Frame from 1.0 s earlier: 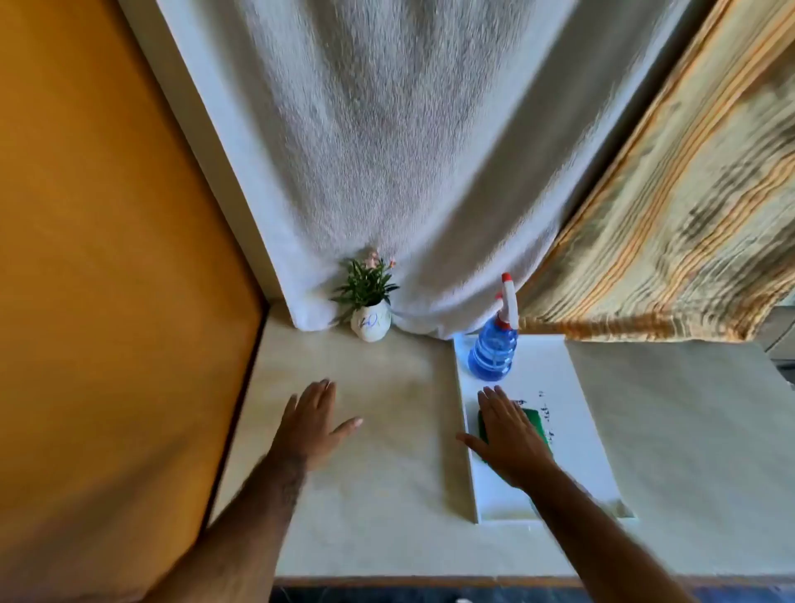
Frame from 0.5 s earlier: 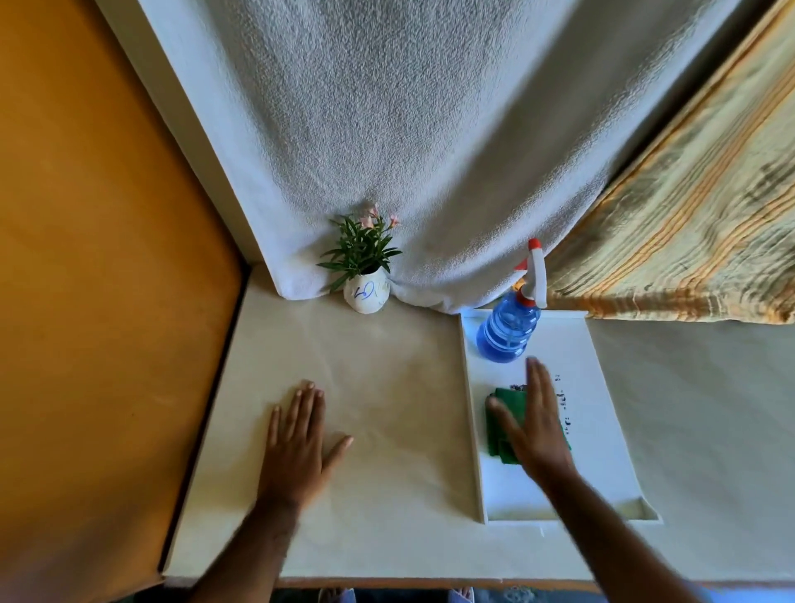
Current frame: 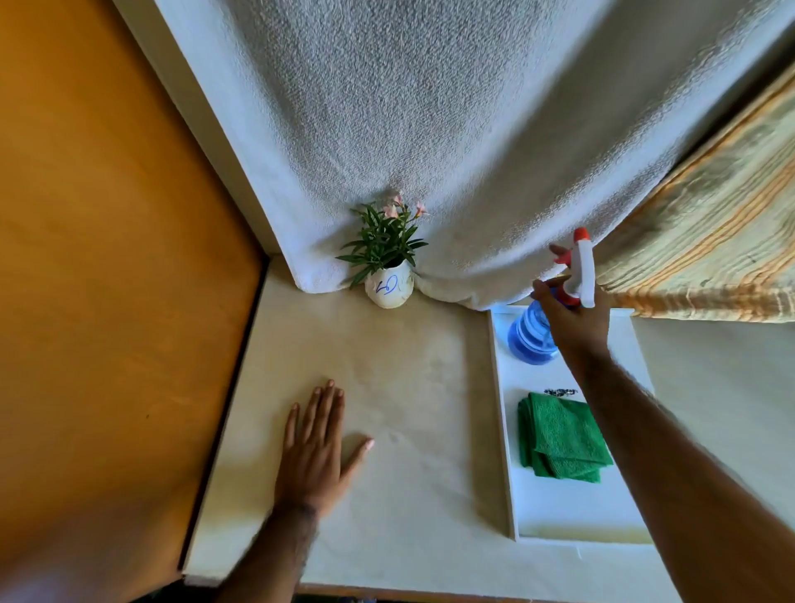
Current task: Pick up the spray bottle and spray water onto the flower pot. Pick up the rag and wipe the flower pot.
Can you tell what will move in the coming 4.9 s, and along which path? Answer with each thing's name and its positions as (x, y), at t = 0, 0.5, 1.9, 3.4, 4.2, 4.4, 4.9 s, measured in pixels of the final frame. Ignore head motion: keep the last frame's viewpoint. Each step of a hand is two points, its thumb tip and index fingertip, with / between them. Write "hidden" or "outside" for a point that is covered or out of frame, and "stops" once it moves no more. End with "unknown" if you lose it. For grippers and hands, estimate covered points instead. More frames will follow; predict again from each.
blue spray bottle: (544, 321) (470, 384) (523, 336) (558, 322) stops
green rag: (562, 436) (562, 436) (562, 436) (555, 431) (376, 334) (365, 310) (363, 314)
right hand: (540, 288)/(550, 266) (440, 337)/(433, 325) (522, 286)/(521, 281) (552, 467)/(552, 410) (385, 346)/(365, 331) (376, 321)/(354, 310) (373, 325)/(355, 320)

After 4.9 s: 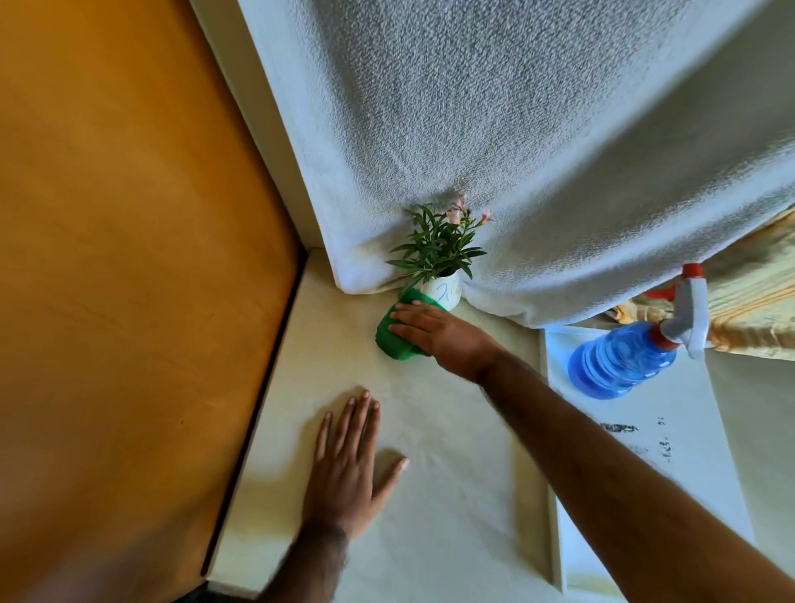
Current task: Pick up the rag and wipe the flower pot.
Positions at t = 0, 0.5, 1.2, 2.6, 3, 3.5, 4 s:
green rag: (409, 324) (426, 319) (438, 317) (441, 316) (434, 315) (433, 331) (438, 358)
right hand: (418, 336)/(398, 328) (433, 324)/(413, 319) (447, 326)/(428, 311) (466, 325)/(434, 307) (459, 319)/(428, 306) (456, 340)/(425, 324) (464, 367)/(431, 343)

